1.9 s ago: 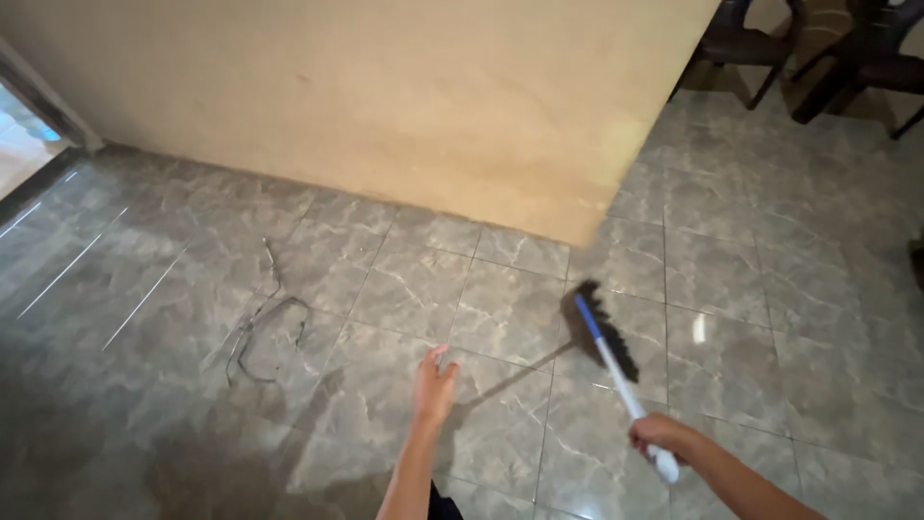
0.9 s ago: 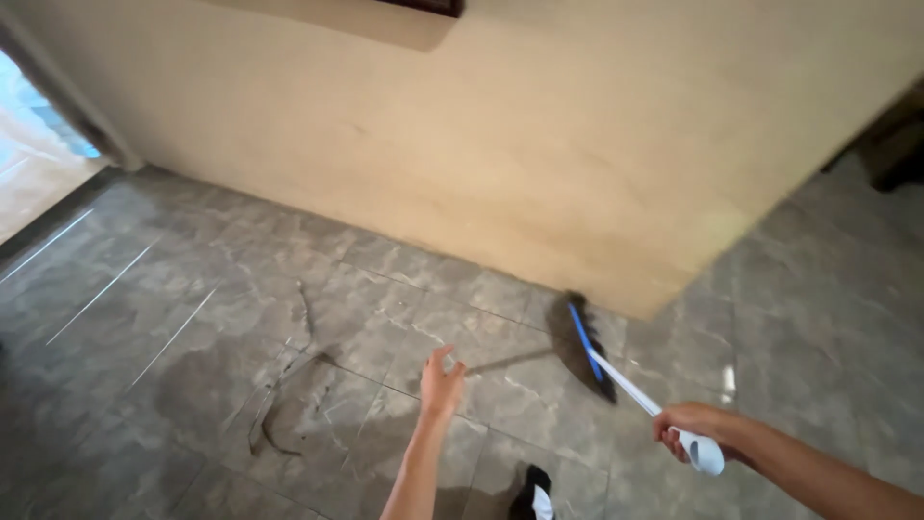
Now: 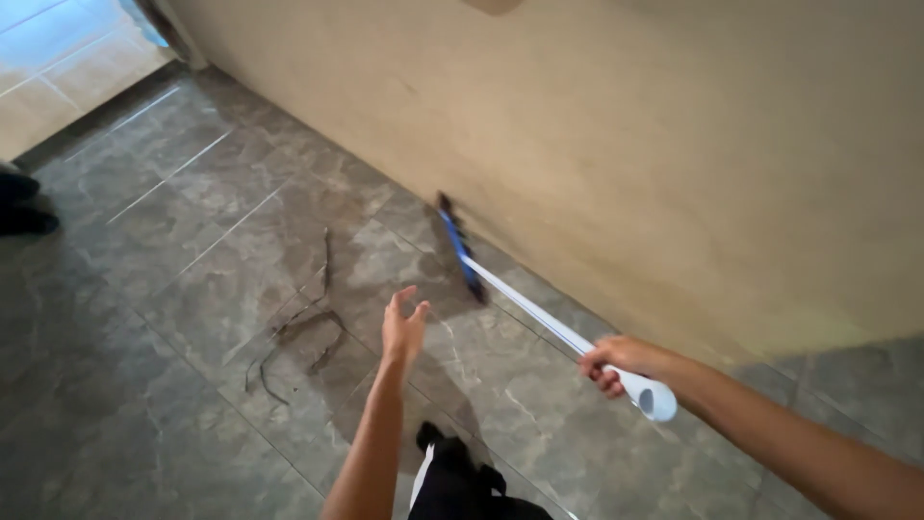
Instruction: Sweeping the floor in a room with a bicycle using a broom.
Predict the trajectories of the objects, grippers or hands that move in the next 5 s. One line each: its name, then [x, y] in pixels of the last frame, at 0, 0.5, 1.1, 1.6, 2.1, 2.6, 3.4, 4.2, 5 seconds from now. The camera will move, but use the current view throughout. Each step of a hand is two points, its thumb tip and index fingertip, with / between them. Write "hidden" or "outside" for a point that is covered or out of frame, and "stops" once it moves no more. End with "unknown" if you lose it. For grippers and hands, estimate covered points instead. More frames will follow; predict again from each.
blue broom with white handle: [517, 299] [402, 217] [361, 191] [296, 132] [294, 406] outside [312, 333] [456, 314] [343, 287]
tangle of thin dark strips: [300, 326] [300, 326] [290, 309] [285, 315] [285, 315] [285, 315] [281, 345] [159, 226] [159, 226]
left hand: [425, 304]/[410, 289] [382, 261]/[367, 250] [320, 199]/[305, 193] [285, 234]/[265, 240] [335, 357]/[317, 378] [501, 512]/outside [405, 412]/[401, 440] [425, 373]/[420, 398] [370, 335]/[359, 360]
right hand: [578, 364]/[582, 365] [427, 264]/[436, 265] [398, 204]/[408, 201] [328, 162]/[333, 168] [393, 277]/[401, 288] [495, 464]/[502, 463] [325, 271]/[330, 277] [447, 237]/[446, 253] [372, 228]/[375, 237]

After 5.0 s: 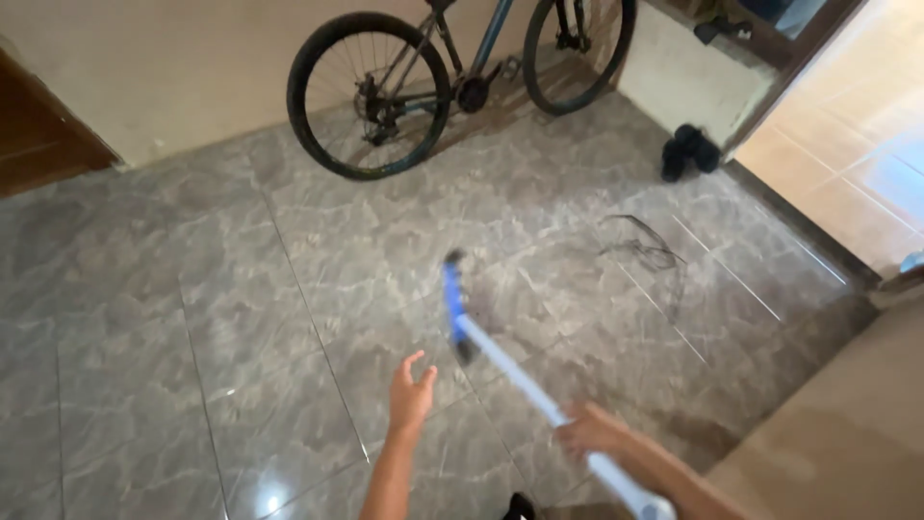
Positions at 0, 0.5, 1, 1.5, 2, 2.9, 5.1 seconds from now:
blue broom with white handle: [505, 364] [468, 304] [624, 260] [401, 209] [541, 177] [524, 111] [638, 90]
left hand: [432, 368]/[417, 352] [441, 319]/[424, 309] [464, 262]/[447, 253] [433, 204]/[418, 198] [423, 151]/[414, 145] [498, 139]/[487, 130] [659, 46]/[661, 42]
right hand: [562, 415]/[554, 416] [522, 337]/[514, 339] [628, 290]/[629, 296] [476, 234]/[465, 237] [562, 199]/[556, 203] [556, 131]/[551, 137] [630, 118]/[631, 126]

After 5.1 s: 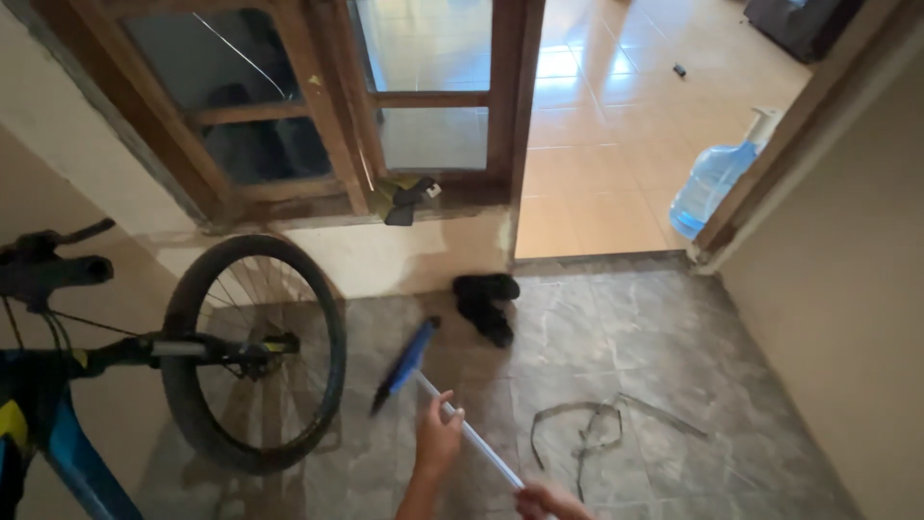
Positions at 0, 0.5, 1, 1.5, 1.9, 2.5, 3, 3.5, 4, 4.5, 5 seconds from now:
blue broom with white handle: [465, 428] [602, 503] outside outside outside [633, 507] outside [704, 390] outside [792, 375] [849, 354]
tangle of thin dark strips: [595, 428] [595, 428] [595, 428] [595, 428] [595, 428] [660, 403] [695, 371] [729, 294] [638, 299] stops
left hand: [461, 408]/[448, 390] [527, 470]/[513, 448] [546, 500]/[538, 472] outside/[558, 510] outside outside/[612, 519] outside/[721, 517] [757, 421]/[754, 400] [804, 389]/[802, 372] [794, 346]/[782, 332] [828, 303]/[812, 292]
right hand: [516, 491]/[530, 500] outside outside outside outside outside outside [712, 484]/[709, 492] outside [796, 432]/[793, 432] [884, 408]/[880, 411]

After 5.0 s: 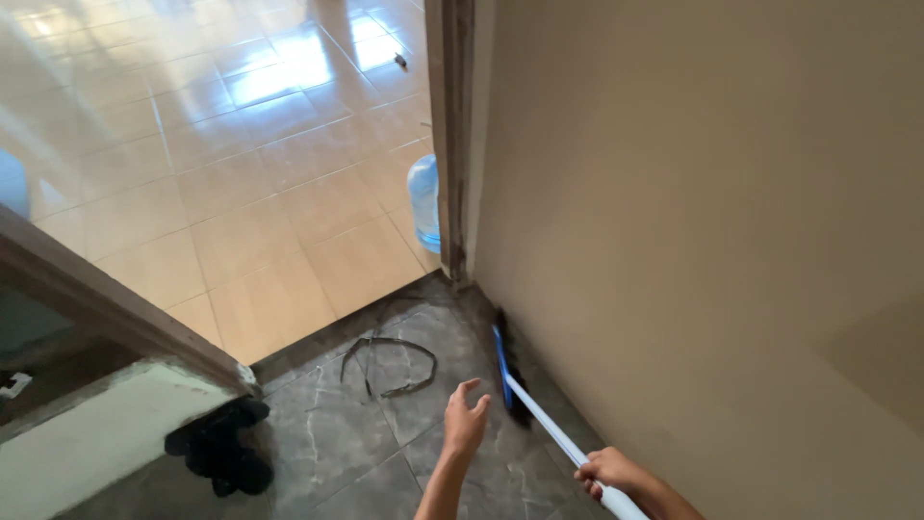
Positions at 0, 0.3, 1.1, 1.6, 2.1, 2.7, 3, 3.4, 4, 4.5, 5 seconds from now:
blue broom with white handle: [540, 415] [439, 350] [452, 322] [388, 298] outside [377, 339] [367, 312] [404, 306] [389, 300] [398, 281] [407, 332]
tangle of thin dark strips: [390, 358] [380, 352] [326, 341] [333, 351] [333, 351] [333, 351] [340, 321] [332, 320] [308, 279] [318, 262] [301, 273]
left hand: [487, 396]/[476, 380] [456, 347]/[446, 336] [397, 284]/[386, 279] [352, 357]/[335, 358] outside [355, 442]/[338, 455] [357, 413]/[341, 427] [356, 389]/[340, 399] [374, 376]/[357, 384] [382, 412]/[364, 421] [375, 396]/[357, 403]
right hand: [576, 473]/[575, 475] [476, 391]/[476, 399] [499, 350]/[502, 356] [452, 322]/[453, 328] [493, 496]/[491, 499] [424, 303]/[432, 301] [429, 288]/[428, 292] [457, 272]/[461, 273] [456, 289]/[458, 300] [466, 280]/[462, 281] [473, 327]/[463, 322]

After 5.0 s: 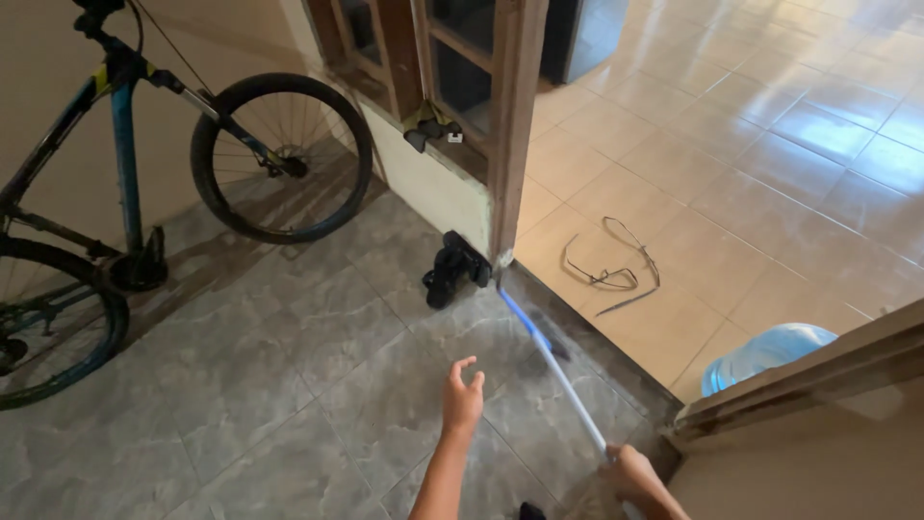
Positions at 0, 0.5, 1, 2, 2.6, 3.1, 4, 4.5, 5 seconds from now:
blue broom with white handle: [566, 387] [567, 335] [564, 376] hidden [532, 325] [536, 305] [516, 302] [500, 300] [500, 316]
left hand: [481, 371]/[472, 356] [438, 409]/[429, 395] [513, 362]/[505, 347] [463, 334]/[454, 322] [428, 351]/[423, 337] [477, 310]/[473, 297] [463, 287]/[465, 276] [439, 278]/[441, 267] [435, 280]/[439, 269]
right hand: [599, 470]/[603, 455] [586, 394]/[593, 400] [602, 422]/[606, 410] unknown

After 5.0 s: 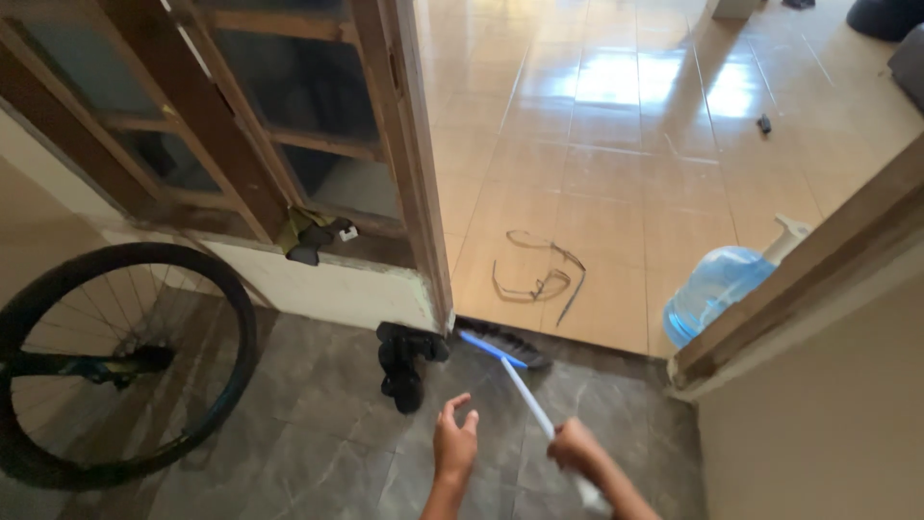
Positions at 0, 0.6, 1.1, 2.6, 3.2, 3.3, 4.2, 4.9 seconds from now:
blue broom with white handle: [525, 394] [531, 393] [538, 397] outside outside outside [599, 510] [630, 436]
left hand: [475, 413]/[467, 397] [490, 410]/[482, 394] [484, 415]/[476, 399] outside outside outside [573, 416]/[572, 387] [601, 362]/[597, 342]
right hand: [554, 458]/[555, 453] [564, 458]/[560, 449] [568, 465]/[569, 455] outside outside outside outside [636, 498]/[630, 494]

